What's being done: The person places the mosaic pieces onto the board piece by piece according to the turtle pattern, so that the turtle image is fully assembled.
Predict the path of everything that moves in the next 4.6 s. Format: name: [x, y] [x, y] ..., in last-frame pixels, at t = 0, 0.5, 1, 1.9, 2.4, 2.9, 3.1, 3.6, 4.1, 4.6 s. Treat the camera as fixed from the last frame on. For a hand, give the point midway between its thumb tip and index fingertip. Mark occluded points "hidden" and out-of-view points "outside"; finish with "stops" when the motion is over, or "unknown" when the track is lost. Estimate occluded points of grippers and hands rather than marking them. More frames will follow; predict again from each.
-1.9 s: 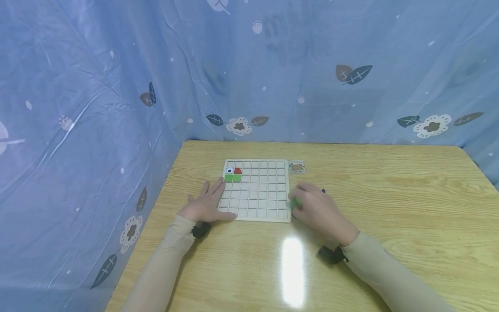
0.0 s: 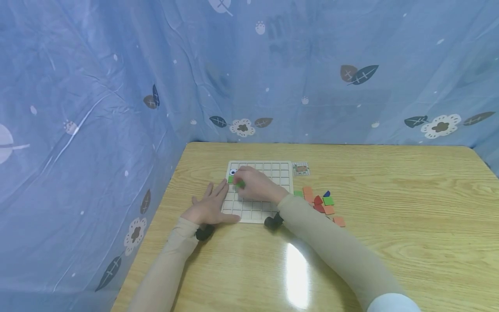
right hand: [237, 189] [237, 190] [237, 191] [252, 189] [273, 191] [295, 196] [304, 197] [317, 196] [318, 204] [317, 203]

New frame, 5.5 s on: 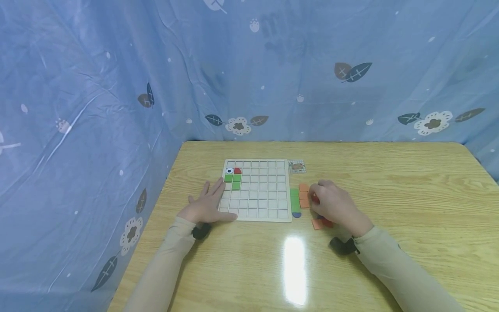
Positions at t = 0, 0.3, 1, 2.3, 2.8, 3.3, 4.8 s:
red quarter-circle tile: [316, 199] [310, 195] [258, 189] hidden [235, 192] stops
right hand: [315, 201] [309, 200] [256, 193] [236, 197] [236, 195] [251, 196] [305, 189]

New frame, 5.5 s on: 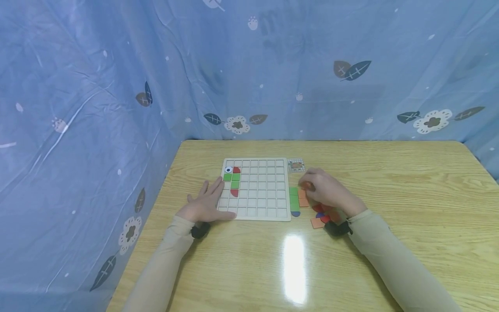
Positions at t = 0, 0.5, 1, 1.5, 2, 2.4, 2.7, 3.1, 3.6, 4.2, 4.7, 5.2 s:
orange square tile: [306, 185] [294, 183] [266, 185] [249, 183] [245, 183] stops
right hand: [305, 190] [290, 188] [263, 190] [245, 186] [243, 187] [243, 188] [244, 188] [252, 188] [269, 191] [295, 194] [304, 206] [304, 204]

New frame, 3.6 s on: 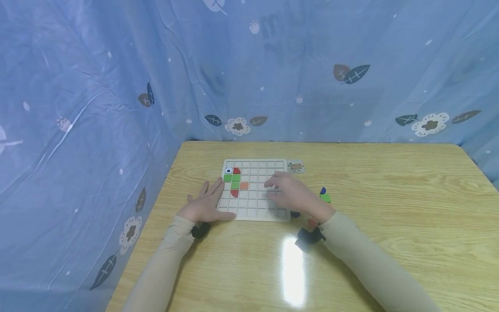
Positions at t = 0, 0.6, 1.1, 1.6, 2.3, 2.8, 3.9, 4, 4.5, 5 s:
orange square tile: hidden hidden [304, 203] [304, 203] [305, 203] [305, 203] [248, 191] [246, 190] [243, 191] [242, 193]
right hand: [269, 192] [295, 195] [303, 207] [304, 205] [304, 209] [302, 208] [247, 195] [245, 195] stops

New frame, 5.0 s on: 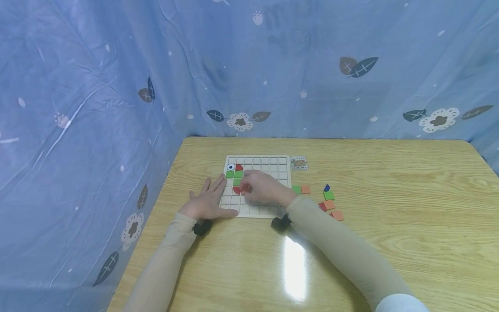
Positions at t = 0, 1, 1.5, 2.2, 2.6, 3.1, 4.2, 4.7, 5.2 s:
orange square tile: [306, 189] [306, 189] [306, 189] [306, 189] [306, 189] [306, 189] [307, 190] [306, 187] [282, 183]
right hand: [244, 194] [248, 197] [266, 192] [297, 186] [309, 187] [310, 190] [305, 194] [301, 191] [277, 188]

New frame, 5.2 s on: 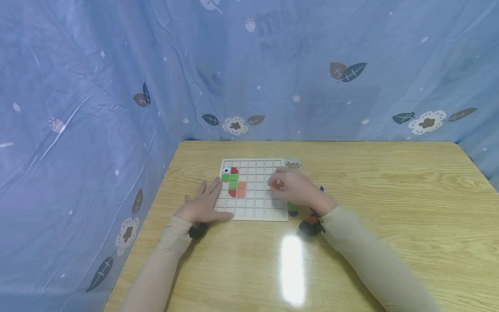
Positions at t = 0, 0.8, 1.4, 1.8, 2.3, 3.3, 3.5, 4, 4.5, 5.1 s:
orange square tile: [277, 185] [251, 182] stops
right hand: [272, 190] [248, 185] [249, 188] [252, 188] [269, 186] [290, 194] [291, 193] [295, 191] [294, 192] [290, 194]

